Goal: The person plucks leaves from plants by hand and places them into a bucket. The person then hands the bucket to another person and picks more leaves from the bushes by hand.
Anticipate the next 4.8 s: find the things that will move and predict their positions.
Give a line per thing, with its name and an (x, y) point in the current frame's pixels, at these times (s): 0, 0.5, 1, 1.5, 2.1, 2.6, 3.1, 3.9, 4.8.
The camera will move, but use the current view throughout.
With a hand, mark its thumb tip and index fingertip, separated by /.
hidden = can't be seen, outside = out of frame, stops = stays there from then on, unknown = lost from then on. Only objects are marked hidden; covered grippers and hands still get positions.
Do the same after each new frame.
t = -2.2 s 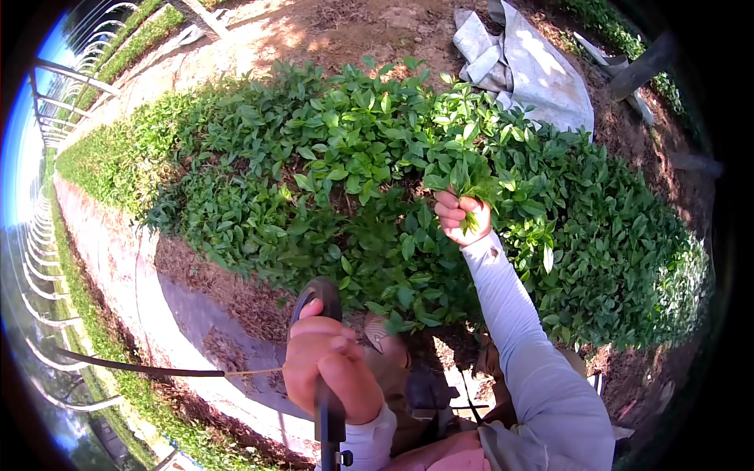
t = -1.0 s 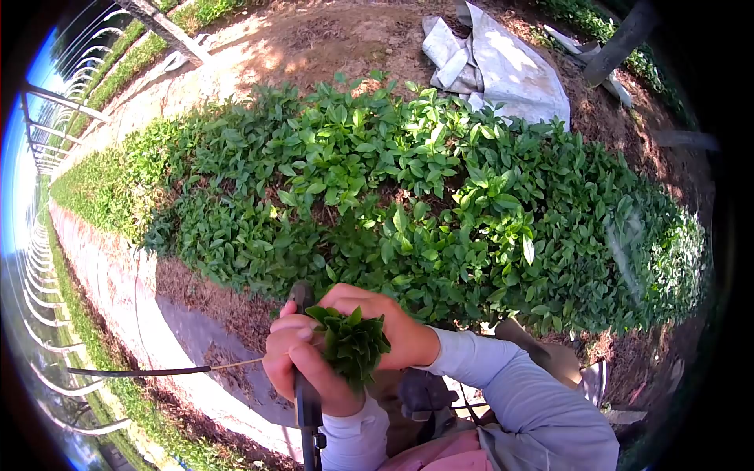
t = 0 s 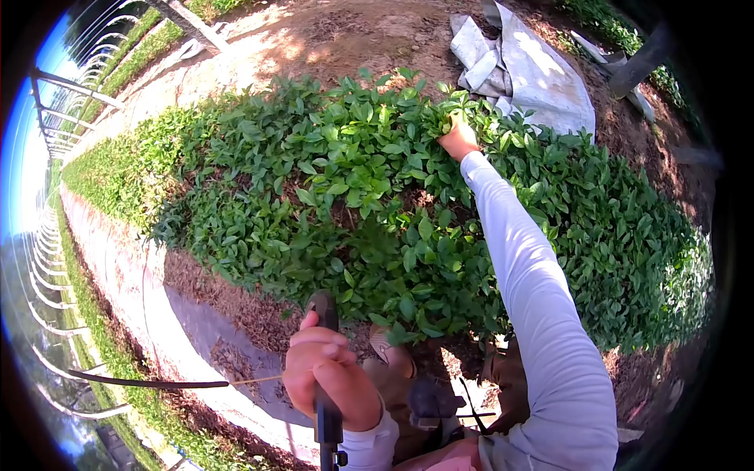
bunch of green tea leaves: (448, 120) (474, 123) (434, 122) (466, 101) (461, 90) (403, 107) (600, 377) (459, 200) (429, 186)
checkered umbrella with black curved handle: (329, 414) (333, 417) (328, 403) (332, 391) (333, 351) (333, 370) outside outside (264, 400)
long dark incense stick: (171, 385) (172, 388) (171, 374) (175, 357) (184, 305) (179, 316) hidden outside (168, 366)
left hand: (319, 353)/(326, 352) (321, 355)/(337, 357) (317, 343)/(333, 346) (322, 329)/(336, 333) (327, 292)/(340, 297) (329, 308)/(342, 315) outside outside (254, 371)/(267, 381)
right hand: (439, 134)/(448, 119) (457, 131)/(453, 127) (420, 137)/(420, 129) (457, 112)/(459, 105) (448, 97)/(447, 93) (407, 123)/(407, 114) (585, 385)/(590, 374) (458, 209)/(454, 187) (428, 204)/(424, 194)

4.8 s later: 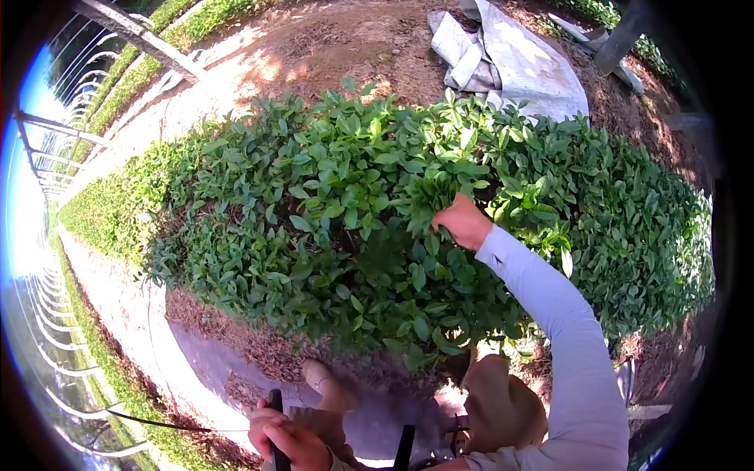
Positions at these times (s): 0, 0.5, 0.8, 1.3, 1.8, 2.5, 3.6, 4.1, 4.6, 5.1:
bunch of green tea leaves: (431, 198) (586, 398) (544, 446) (538, 416) (536, 334) (542, 371) (450, 392) (406, 390) (394, 372) (386, 367)
checkered umbrella with black curved handle: (280, 453) outside hidden hidden outside outside outside outside stops
long dark incense stick: (174, 427) hidden hidden hidden hidden outside hidden outside hidden hidden
left hand: (266, 425)/(282, 433) outside outside unknown
right hand: (432, 218)/(427, 207) (571, 410)/(572, 411) (536, 456)/(537, 452) (535, 430)/(535, 423) (537, 337)/(553, 318) (530, 374)/(528, 366) (469, 393)/(460, 384) (409, 400)/(404, 391) (412, 368)/(403, 362) (405, 362)/(392, 355)

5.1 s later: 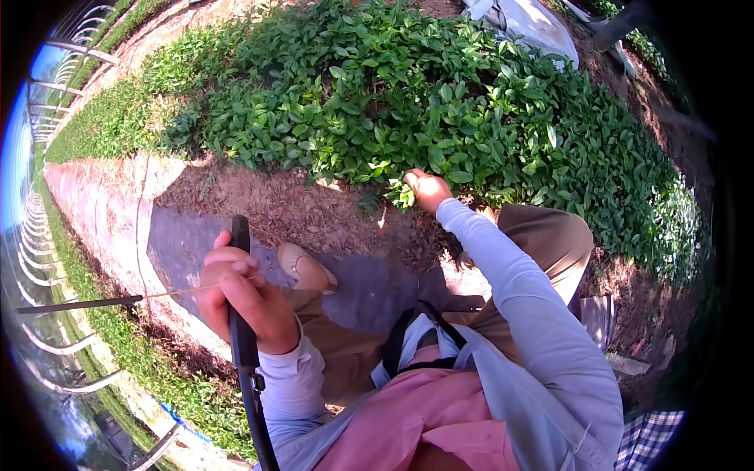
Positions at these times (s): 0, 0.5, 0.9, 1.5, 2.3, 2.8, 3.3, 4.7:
bunch of green tea leaves: (402, 193) (437, 179) (442, 130) (442, 127) (392, 150) (450, 161) (380, 153) (389, 211)
checkered umbrella with black curved handle: (244, 344) (249, 343) (261, 330) (258, 330) (267, 325) (265, 330) (261, 316) (249, 334)
long dark incense stick: (104, 303) (106, 299) (112, 283) (114, 284) (121, 276) (119, 282) (120, 271) (112, 292)
left hand: (226, 271)/(241, 277) (236, 271)/(247, 277) (250, 258)/(261, 265) (248, 261)/(259, 269) (259, 254)/(272, 263) (260, 258)/(271, 267) (252, 249)/(266, 257) (239, 267)/(252, 272)
right hand: (419, 189)/(408, 179) (429, 190)/(428, 183) (429, 144)/(432, 134) (427, 139)/(429, 138) (402, 157)/(405, 140) (435, 168)/(434, 164) (395, 152)/(390, 139) (397, 215)/(397, 203)

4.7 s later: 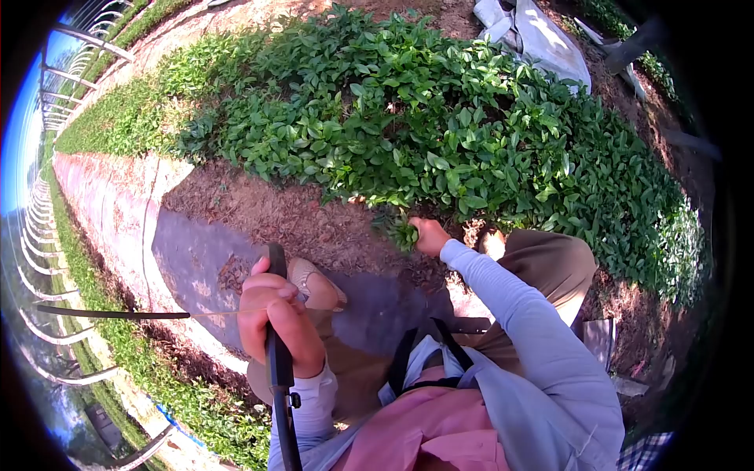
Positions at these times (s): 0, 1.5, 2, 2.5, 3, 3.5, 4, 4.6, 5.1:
bunch of green tea leaves: (404, 233) (471, 248) (456, 246) (457, 250) (462, 252) (470, 238) (627, 254) (601, 257) (601, 252)
checkered umbrella with black curved handle: (280, 363) (381, 335) (350, 340) (331, 341) (377, 330) (408, 332) (413, 348) (408, 358) (414, 351)
long dark incense stick: (134, 316) (340, 203) (273, 217) (211, 268) (266, 274) (320, 243) (333, 264) (336, 269) (350, 237)
left hand: (272, 296)/(284, 302) (404, 285)/(401, 296) (371, 291)/(368, 301) (336, 286)/(342, 276) (396, 277)/(401, 272) (435, 283)/(433, 293) (443, 305)/(436, 311) (442, 315)/(437, 322) (446, 313)/(439, 323)
right hand: (412, 238)/(412, 226) (458, 268)/(444, 245) (453, 268)/(441, 253) (452, 272)/(437, 248) (460, 273)/(444, 254) (467, 265)/(460, 254) (614, 256)/(621, 240) (592, 261)/(606, 247) (594, 256)/(605, 243)

